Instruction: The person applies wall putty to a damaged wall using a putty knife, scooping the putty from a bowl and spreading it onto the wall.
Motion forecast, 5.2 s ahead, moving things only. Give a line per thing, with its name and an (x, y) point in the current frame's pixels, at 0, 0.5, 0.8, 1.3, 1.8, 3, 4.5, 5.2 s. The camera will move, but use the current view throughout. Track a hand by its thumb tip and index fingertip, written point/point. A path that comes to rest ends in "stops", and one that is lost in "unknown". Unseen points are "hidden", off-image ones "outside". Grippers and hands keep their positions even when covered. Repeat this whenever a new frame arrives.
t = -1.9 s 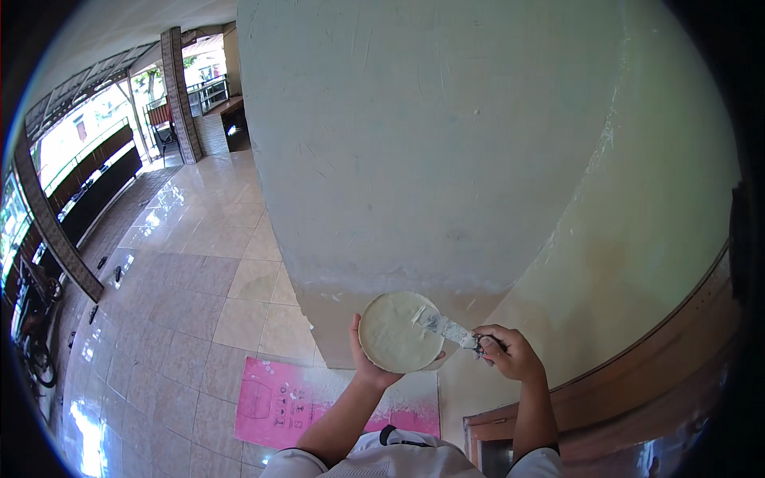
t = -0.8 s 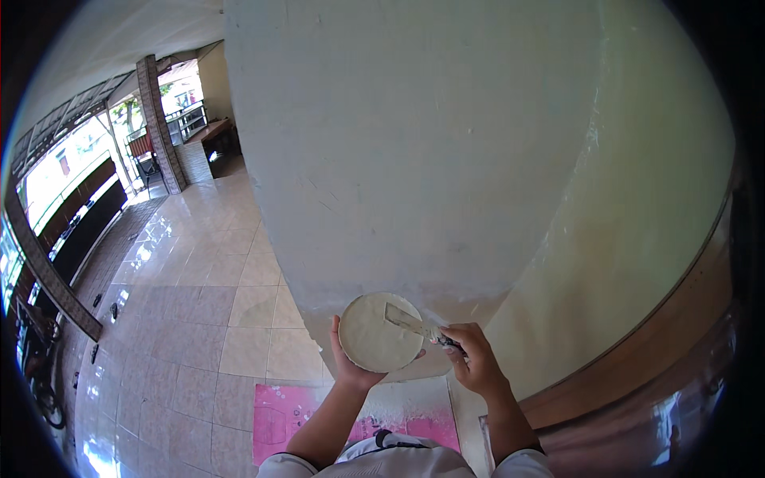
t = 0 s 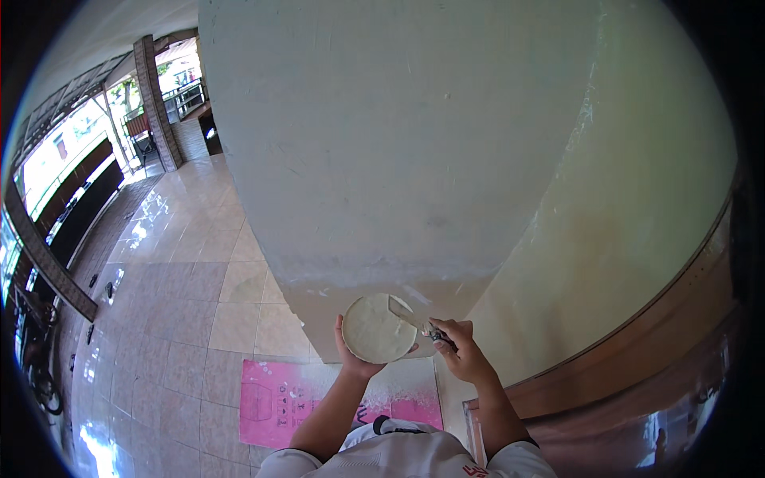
round bowl of putty: (346, 326) (340, 335) (298, 331) (267, 325) (264, 323) (258, 332) hidden (283, 337)
putty knife: (422, 324) (400, 298) (392, 282) (400, 279) (408, 292) (403, 288) (402, 276) (402, 336)
right hand: (435, 342)/(431, 320) (397, 317)/(399, 294) (386, 299)/(393, 276) (391, 295)/(400, 275) (400, 308)/(407, 287) (393, 304)/(400, 284) (389, 299)/(397, 279) (396, 352)/(401, 337)

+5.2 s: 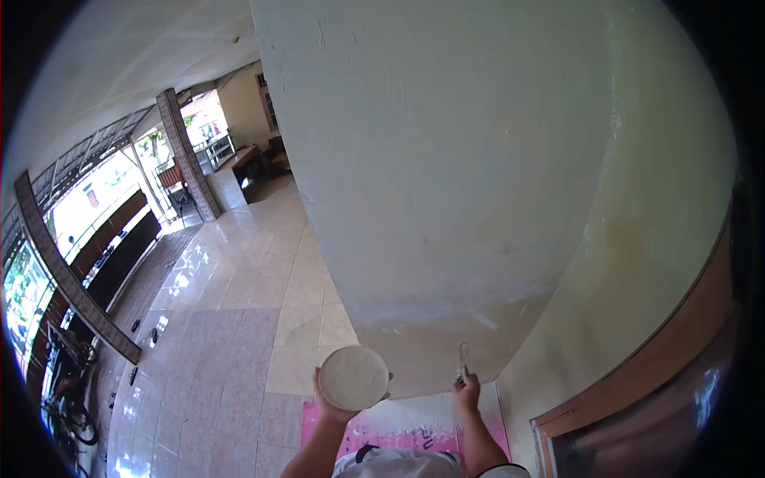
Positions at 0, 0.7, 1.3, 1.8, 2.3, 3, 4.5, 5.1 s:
round bowl of putty: (354, 378) (424, 372) (439, 367) (447, 361) (442, 362) (435, 362) (328, 371) hidden
putty knife: (463, 363) (474, 375) (493, 360) (506, 349) (516, 345) (476, 323) (453, 307) (449, 326)
left hand: (308, 367)/(355, 350) (381, 362)/(422, 343) (398, 361)/(435, 338) (402, 356)/(439, 333) unknown
right hand: (458, 380)/(461, 365) (496, 391)/(486, 377) (515, 372)/(505, 358) (529, 358)/(518, 344) (540, 356)/(530, 338) (486, 347)/(482, 321) (442, 324)/(454, 302) (441, 345)/(447, 322)

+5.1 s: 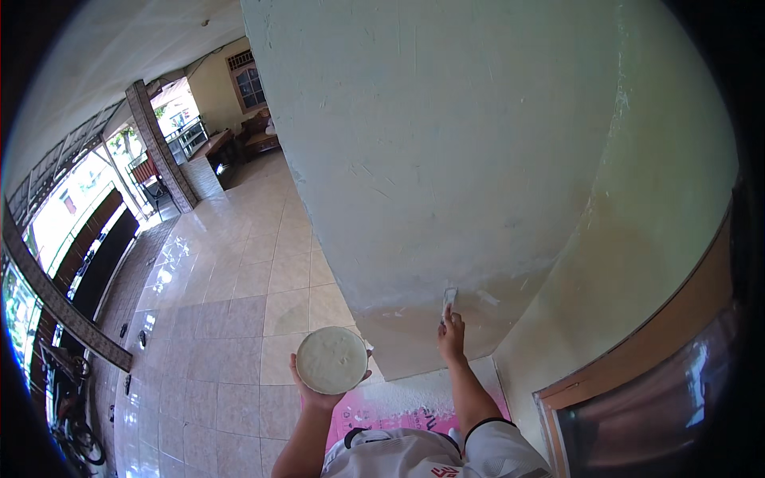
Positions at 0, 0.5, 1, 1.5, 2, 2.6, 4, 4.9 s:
round bowl of putty: hidden hidden (331, 362) (332, 364) (334, 366) (372, 358) (440, 357) (426, 346)
putty knife: (448, 305) (453, 302) (456, 288) (459, 279) (456, 279) (464, 324) (498, 344) (469, 334)
right hand: (440, 325)/(446, 301) (445, 322)/(452, 300) (446, 309)/(455, 287) (446, 300)/(457, 276) (444, 303)/(457, 279) (466, 348)/(466, 324) (520, 352)/(510, 339) (496, 348)/(478, 326)

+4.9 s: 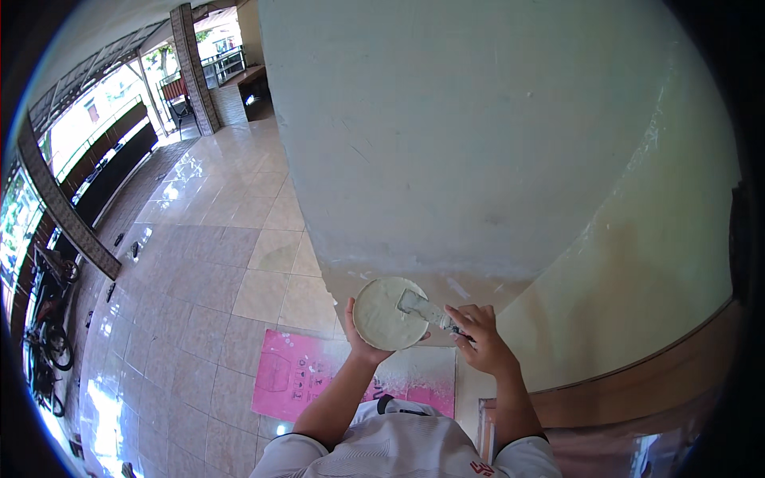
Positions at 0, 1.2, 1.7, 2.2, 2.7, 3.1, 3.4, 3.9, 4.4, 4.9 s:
round bowl of putty: (391, 313) (273, 311) (273, 308) (275, 307) (279, 308) (278, 308) (277, 307) (279, 309) (282, 311) (286, 307)
putty knife: (435, 314) (403, 270) (412, 265) (404, 263) (397, 276) (405, 277) (407, 267) (414, 261) (411, 266) (406, 272)
left hand: (347, 298)/(387, 283) (235, 298)/(279, 285) (238, 294)/(281, 282) stops
right hand: (458, 338)/(445, 310) (392, 287)/(402, 264) (396, 285)/(408, 263) (392, 283)/(404, 261) (388, 292)/(397, 271) (396, 294)/(407, 273) (395, 286)/(407, 264) (400, 283)/(413, 262) (399, 284)/(412, 263) (399, 286)/(407, 266)

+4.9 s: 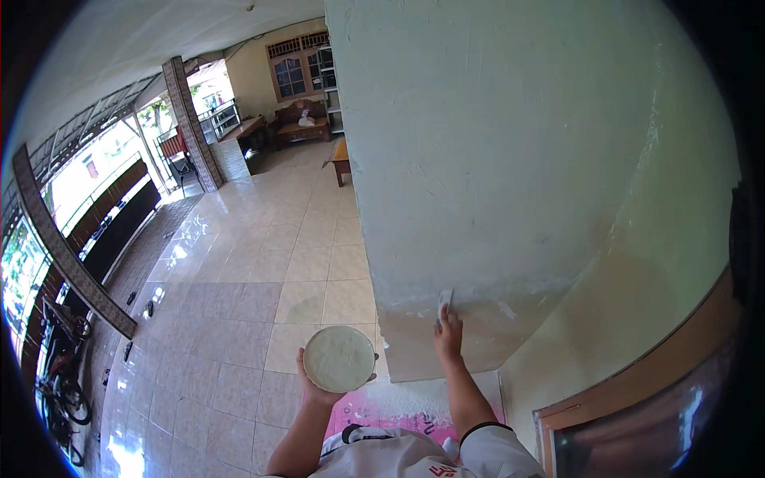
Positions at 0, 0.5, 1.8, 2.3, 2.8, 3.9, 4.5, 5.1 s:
round bowl of putty: (338, 358) (374, 355) (452, 361) (473, 356) (459, 356) (321, 367) (321, 358) (321, 359)
putty knife: (443, 306) (463, 329) (503, 361) (523, 354) (508, 329) (423, 306) (429, 320) (423, 314)
left hand: (297, 347)/(343, 332) (331, 341)/(381, 326) (412, 349)/(453, 330) (434, 345)/(473, 328) (419, 346)/(462, 327) (279, 362)/(322, 340) (280, 349)/(324, 331) unknown
right hand: (438, 321)/(445, 300) (468, 354)/(471, 330) (522, 373)/(514, 360) (544, 361)/(532, 353) (519, 352)/(512, 329) (418, 320)/(424, 299) (425, 336)/(429, 314) (422, 329)/(426, 308)

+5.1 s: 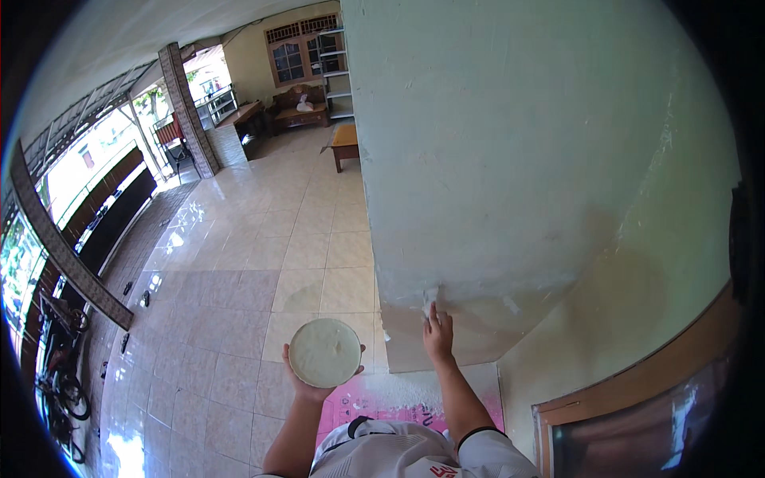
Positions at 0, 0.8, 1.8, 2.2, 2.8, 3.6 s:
round bowl of putty: (326, 351) (327, 352) (329, 351) (329, 351) (337, 352) (415, 358)
putty knife: (429, 305) (435, 294) (431, 304) (434, 300) (438, 332) (468, 359)
right hand: (427, 319)/(433, 299) (428, 313)/(435, 293) (428, 316)/(432, 296) (430, 311)/(436, 292) (438, 345)/(441, 324) (487, 376)/(479, 359)

